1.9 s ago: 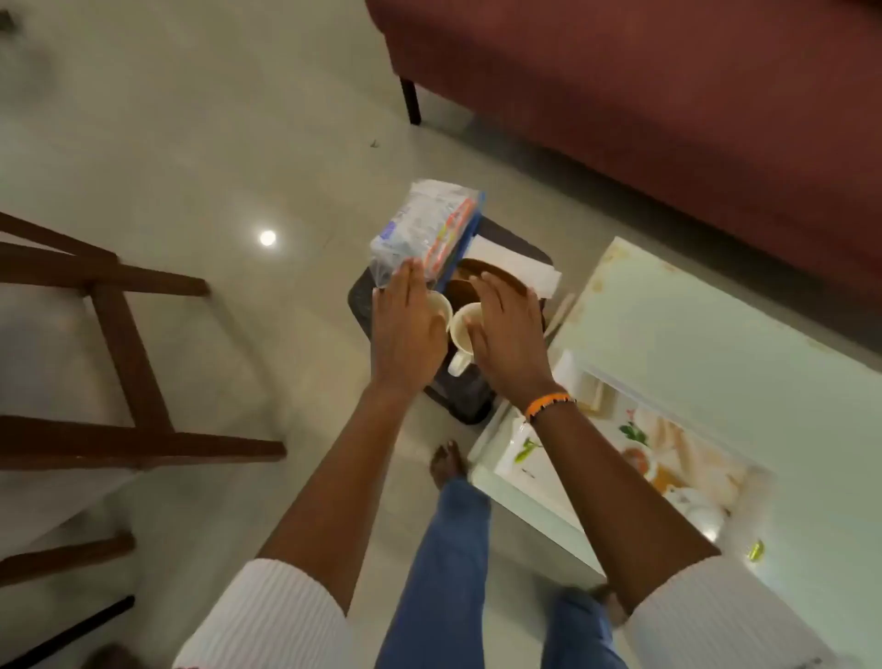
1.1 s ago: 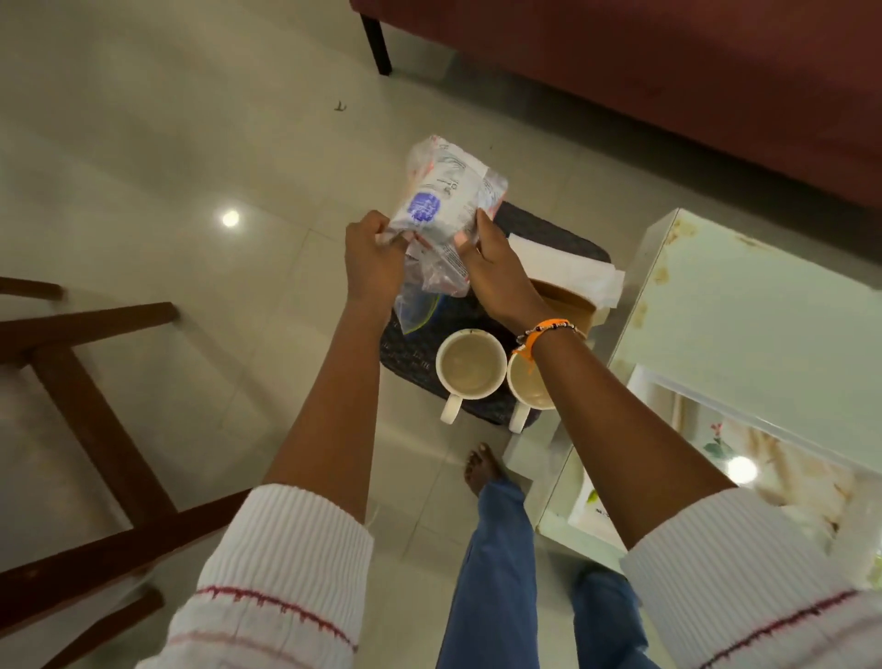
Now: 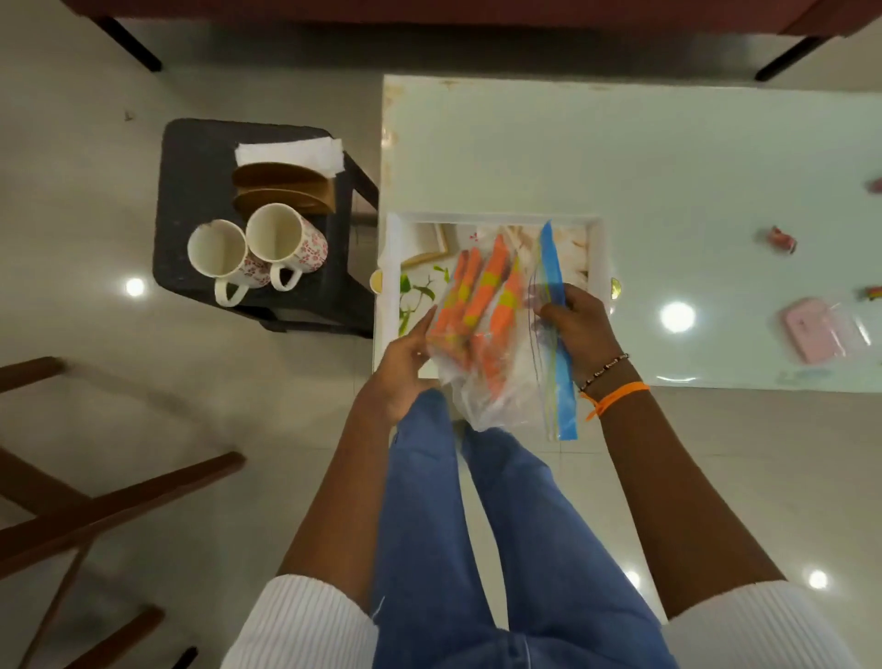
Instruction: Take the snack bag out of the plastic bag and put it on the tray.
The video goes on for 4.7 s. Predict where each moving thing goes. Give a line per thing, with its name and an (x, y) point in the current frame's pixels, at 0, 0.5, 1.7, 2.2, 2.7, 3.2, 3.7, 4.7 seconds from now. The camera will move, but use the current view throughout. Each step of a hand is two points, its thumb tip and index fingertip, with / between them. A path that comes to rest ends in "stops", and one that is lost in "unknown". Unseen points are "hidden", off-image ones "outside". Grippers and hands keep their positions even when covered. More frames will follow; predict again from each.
clear zip bag with blue seal: (503, 328) (533, 388) (555, 351) (528, 310) (568, 308) (574, 315) (564, 305) (532, 295)
orange Kurkure snack packet: hidden hidden hidden (543, 327) (764, 276) (615, 317) (626, 327) (626, 327)
left hand: (439, 344)/(445, 307) (526, 307)/(524, 328) (469, 347)/(460, 317) (497, 324)/(480, 269) (504, 317)/(505, 251) (511, 330)/(536, 277) (495, 364)/(501, 286) (508, 305)/(483, 244)
right hand: (541, 311)/(529, 298) (493, 336)/(504, 322) unknown

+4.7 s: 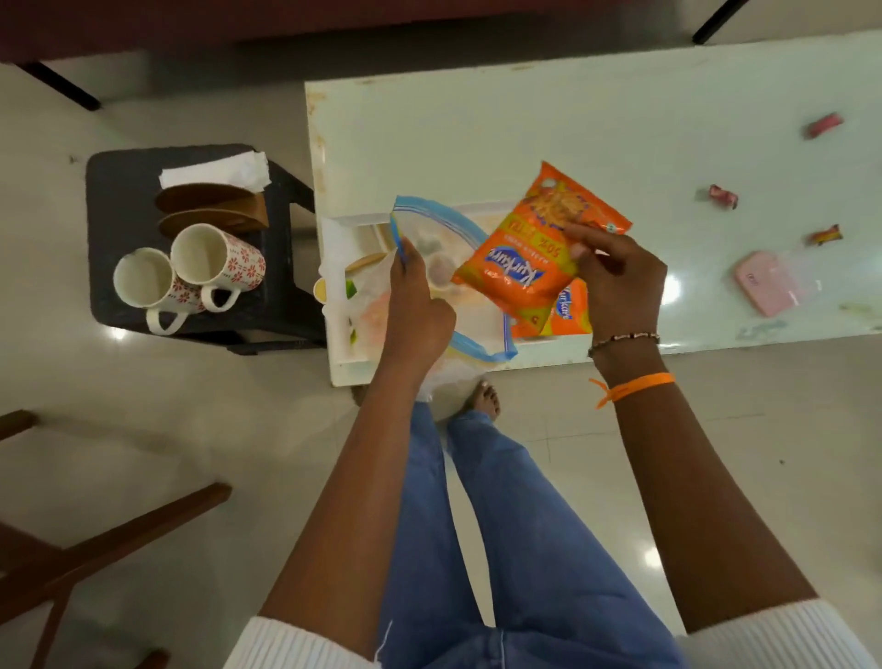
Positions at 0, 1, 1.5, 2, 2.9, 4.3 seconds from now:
clear zip bag with blue seal: (448, 283) (461, 299) (437, 335) (422, 343) (410, 327) (398, 356)
orange Kurkure snack packet: hidden hidden hidden hidden (538, 294) (479, 327)
orange Kurkure snack packet: hidden hidden hidden hidden (393, 344) (388, 365)
left hand: (431, 296)/(399, 237) (429, 335)/(421, 258) (379, 401)/(383, 325) (362, 395)/(363, 318) (363, 369)/(353, 298) (354, 399)/(349, 326)
right hand: (576, 249)/(569, 224) (555, 280)/(537, 265) (390, 334)/(392, 312) (377, 336)/(387, 310) (561, 331)/(570, 319) (382, 349)/(388, 358)

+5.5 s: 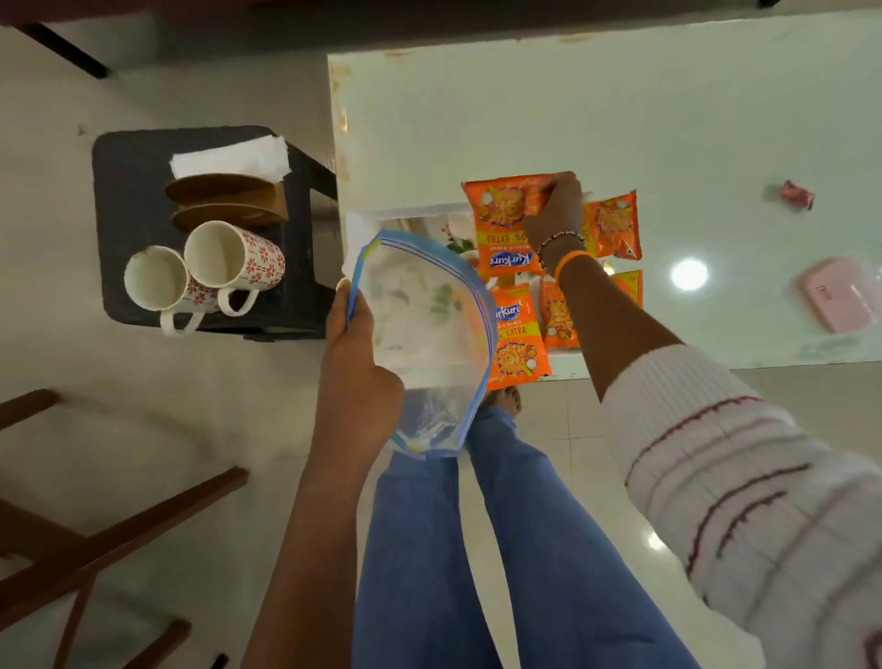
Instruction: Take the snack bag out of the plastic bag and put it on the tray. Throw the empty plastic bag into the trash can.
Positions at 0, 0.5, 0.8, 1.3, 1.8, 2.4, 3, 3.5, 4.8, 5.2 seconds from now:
clear zip bag with blue seal: (425, 338) (417, 333) (428, 342) (415, 345) (474, 335) (480, 336) (539, 352) (561, 331) outside outside
orange Kurkure snack packet: (510, 223) (503, 222) (498, 221) (491, 219) stops
left hand: (366, 369)/(360, 282) (375, 356)/(366, 274) (384, 357)/(376, 269) (389, 345)/(345, 283) (344, 304)/(315, 298) (376, 320)/(394, 315) (453, 339)/(458, 320) (543, 347)/(514, 340) outside outside

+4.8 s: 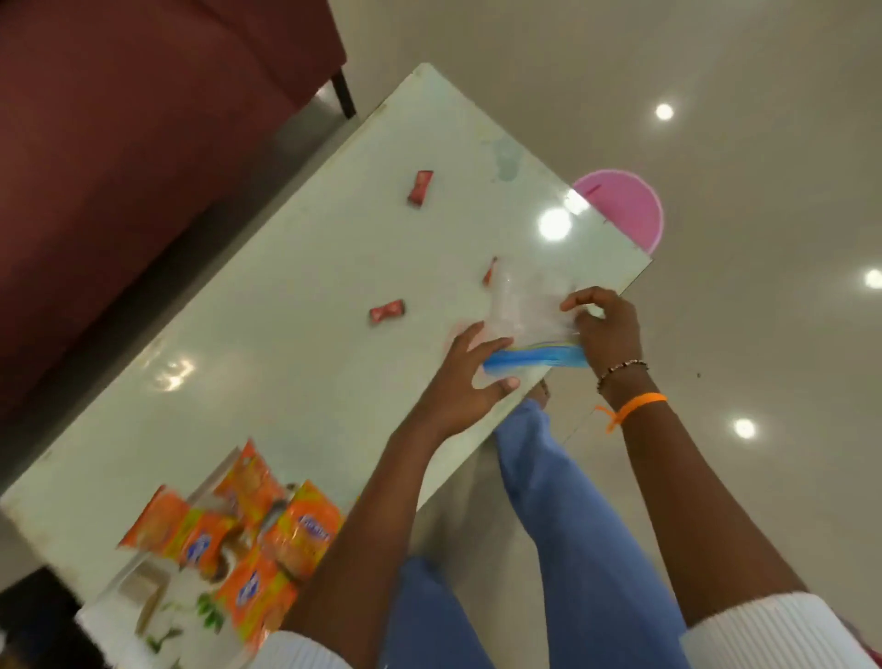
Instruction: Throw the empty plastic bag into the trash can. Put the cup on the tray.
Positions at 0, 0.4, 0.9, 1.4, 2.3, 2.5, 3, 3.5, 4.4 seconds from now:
clear zip bag with blue seal: (535, 314) (678, 181) (633, 197) (634, 176) hidden hidden hidden hidden hidden
left hand: (513, 381)/(512, 343) (620, 199)/(625, 188) (624, 182)/(630, 174) (588, 196)/(594, 184) (337, 639)/(320, 623) outside outside outside outside
right hand: (584, 326)/(559, 309) (689, 201)/(689, 179) (638, 213)/(635, 199) (603, 198)/(588, 195) (330, 604)/(327, 599) outside outside outside outside

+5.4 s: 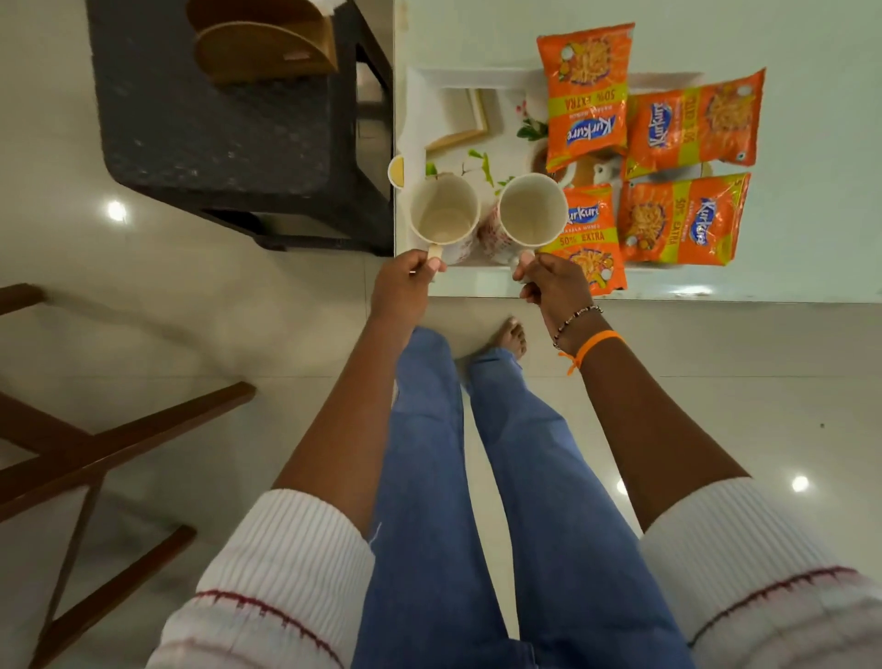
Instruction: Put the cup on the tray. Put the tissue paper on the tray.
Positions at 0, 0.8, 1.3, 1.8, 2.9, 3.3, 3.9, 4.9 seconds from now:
wooden napkin holder: (265, 41) (265, 41) (265, 41) (257, 38) (480, 161) (478, 171) (480, 185) (480, 185)
white folded tissue paper: outside outside outside outside outside outside outside (321, 3)
left hand: (432, 261)/(441, 275) (447, 278)/(448, 272) (371, 257)/(370, 245) (211, 130)/(215, 111) (412, 188)/(424, 166) (400, 186)/(412, 160) (215, 74)/(225, 53) (259, 47)/(266, 51)
right hand: (524, 255)/(519, 277) (509, 272)/(495, 278) (449, 224)/(451, 235) (288, 47)/(281, 25) (522, 163)/(514, 161) (523, 165)/(512, 168) (328, 19)/(359, 11) outside

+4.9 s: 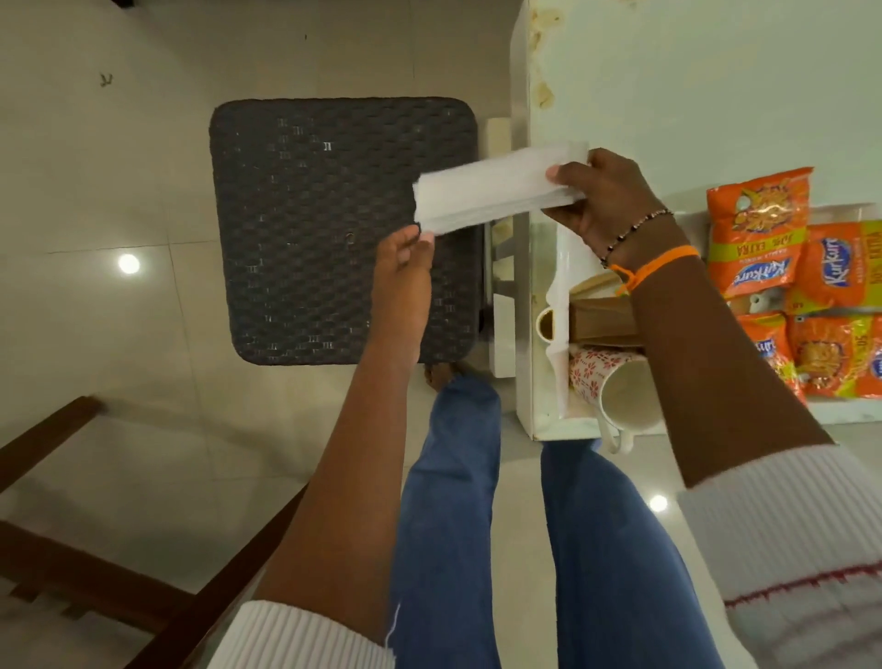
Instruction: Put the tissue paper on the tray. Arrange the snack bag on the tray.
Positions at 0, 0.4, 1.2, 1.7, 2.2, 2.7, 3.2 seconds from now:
orange Kurkure snack packet: (769, 352) (769, 352) (769, 352) (769, 352) (769, 352) (769, 352) (769, 394)
orange Kurkure snack packet: (758, 232) (758, 232) (758, 232) (758, 232) (766, 230) (786, 230) (779, 233)
white folded tissue paper: (499, 189) (653, 280) (681, 322) (700, 324) stops
left hand: (428, 237)/(421, 228) (586, 306)/(559, 254) (606, 334)/(606, 296) (587, 319)/(599, 272) (738, 268)/(732, 211) (777, 326)/(802, 268) (804, 378)/(824, 298)
right hand: (546, 173)/(558, 168) (704, 268)/(708, 235) (724, 316)/(721, 300) (774, 307)/(757, 281) (788, 279)/(809, 238) outside outside

